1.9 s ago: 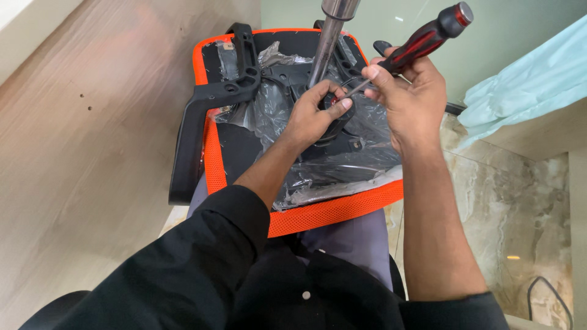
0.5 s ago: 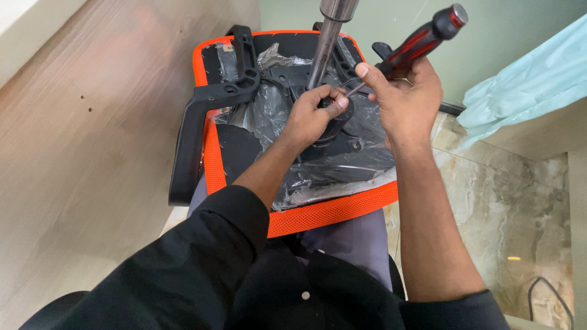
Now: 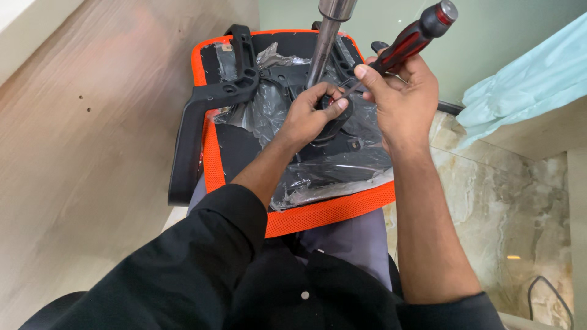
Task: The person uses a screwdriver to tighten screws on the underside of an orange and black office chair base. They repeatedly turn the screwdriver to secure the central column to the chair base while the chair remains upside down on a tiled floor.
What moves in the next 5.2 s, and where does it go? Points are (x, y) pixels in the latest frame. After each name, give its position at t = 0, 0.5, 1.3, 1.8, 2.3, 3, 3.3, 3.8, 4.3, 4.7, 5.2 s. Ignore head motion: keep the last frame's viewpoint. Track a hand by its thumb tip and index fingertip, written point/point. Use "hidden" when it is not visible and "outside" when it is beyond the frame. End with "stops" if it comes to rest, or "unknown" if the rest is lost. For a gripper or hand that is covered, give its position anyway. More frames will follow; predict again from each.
left hand: (346, 103)/(341, 104) (347, 104)/(340, 105) (347, 103)/(340, 104) (349, 105)/(340, 105) (346, 109)/(342, 97) (356, 100)/(349, 101) (356, 100)/(349, 103) (352, 95)/(348, 99) (358, 96)/(352, 103) (354, 94)/(349, 99) (349, 94)/(349, 97)
right hand: (359, 71)/(379, 52) (363, 67)/(381, 46) (376, 69)/(390, 41) (367, 67)/(379, 40) (373, 72)/(382, 41) (369, 61)/(381, 43) (377, 67)/(388, 32) (368, 64)/(384, 43) (378, 63)/(390, 35) (374, 67)/(391, 55) (363, 73)/(380, 55)

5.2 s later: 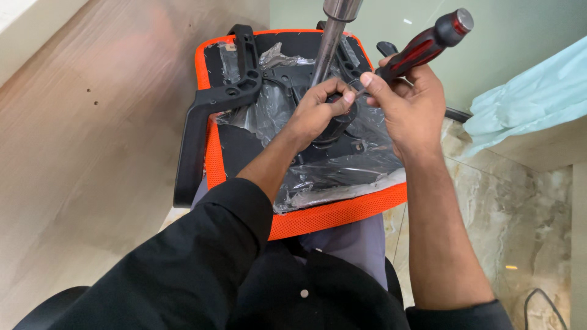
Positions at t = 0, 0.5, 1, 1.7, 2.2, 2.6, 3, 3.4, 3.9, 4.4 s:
red and black screwdriver: (406, 59) (388, 46) (410, 69) (417, 87) (419, 90) (416, 95) (416, 91) (416, 101) (417, 97) (417, 96)
left hand: (353, 97)/(354, 100) (364, 110)/(361, 97) (361, 109)/(353, 108) (357, 108)/(350, 105) (356, 105)/(349, 105) (357, 103)/(353, 105) (355, 110)/(349, 108) stops
right hand: (368, 77)/(385, 60) (350, 71)/(373, 47) (383, 80)/(397, 62) (386, 81)/(396, 79) (394, 95)/(415, 77) (404, 108)/(421, 81) (390, 81)/(408, 76) (397, 84)/(406, 94) (403, 81)/(410, 85) (389, 82)/(412, 89)

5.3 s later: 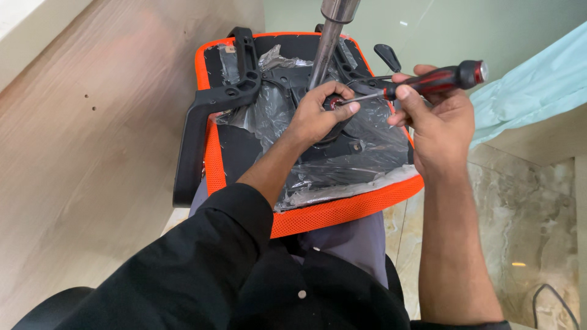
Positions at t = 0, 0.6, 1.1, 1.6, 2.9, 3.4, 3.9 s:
right hand: (403, 85)/(418, 66) (411, 80)/(428, 74) (401, 81)/(409, 76) (403, 86)/(409, 84) (426, 93)/(437, 74) (427, 95)/(448, 70) (421, 96)/(442, 70)

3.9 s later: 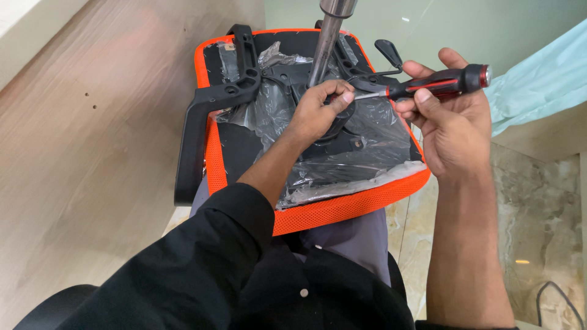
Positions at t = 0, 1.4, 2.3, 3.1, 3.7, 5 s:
red and black screwdriver: (415, 88) (416, 87) (415, 83) (414, 80) (415, 83) (424, 153)
left hand: (353, 97)/(350, 100) (352, 100)/(351, 100) (350, 101)/(349, 100) (353, 103)/(350, 102) (353, 101)/(349, 101) (355, 125)/(343, 97)
right hand: (421, 94)/(442, 67) (419, 101)/(435, 74) (408, 83)/(423, 71) (414, 73)/(430, 63) (412, 65)/(416, 74) (396, 146)/(406, 144)

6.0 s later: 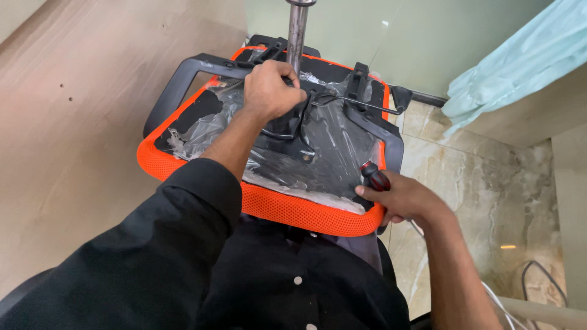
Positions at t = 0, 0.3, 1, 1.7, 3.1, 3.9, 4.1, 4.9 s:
red and black screwdriver: (387, 192) (396, 123) (397, 130) (394, 129) (384, 71) (376, 91) (378, 88) (382, 82)
orange and black office chair: (280, 134) (280, 133) (280, 131) (289, 126) stops
left hand: (301, 95)/(294, 89) (296, 98)/(290, 93) (295, 85)/(289, 78) (312, 100)/(319, 87) (332, 106)/(331, 89) (329, 111)/(337, 102) (334, 106)/(341, 98) (327, 109)/(332, 100)
right hand: (358, 191)/(373, 195) (380, 128)/(398, 127) (375, 140)/(391, 145) (376, 136)/(392, 137) (375, 65)/(385, 56) (371, 92)/(390, 79) (376, 85)/(383, 82) (385, 81)/(408, 65)

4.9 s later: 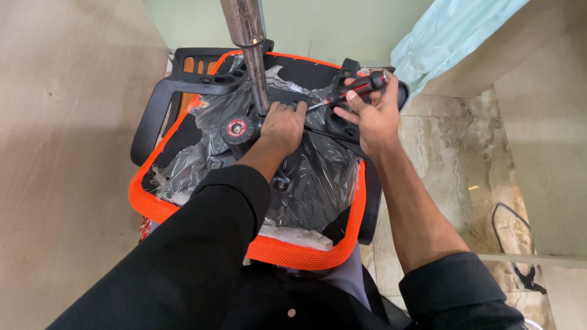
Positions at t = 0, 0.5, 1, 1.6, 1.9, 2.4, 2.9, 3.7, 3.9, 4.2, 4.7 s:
red and black screwdriver: (347, 93) (342, 108) (345, 106) (345, 111) (346, 114) (339, 126) (333, 129) (335, 129) (336, 132) (335, 134) (329, 122)
right hand: (350, 94)/(369, 71) (356, 95)/(364, 82) (360, 103)/(370, 84) (359, 110)/(378, 86) (356, 112)/(372, 98) (344, 133)/(350, 118) (333, 138)/(338, 125) (333, 136)/(344, 144) (338, 153)/(345, 127) (330, 142)/(336, 128) (347, 134)/(335, 116)

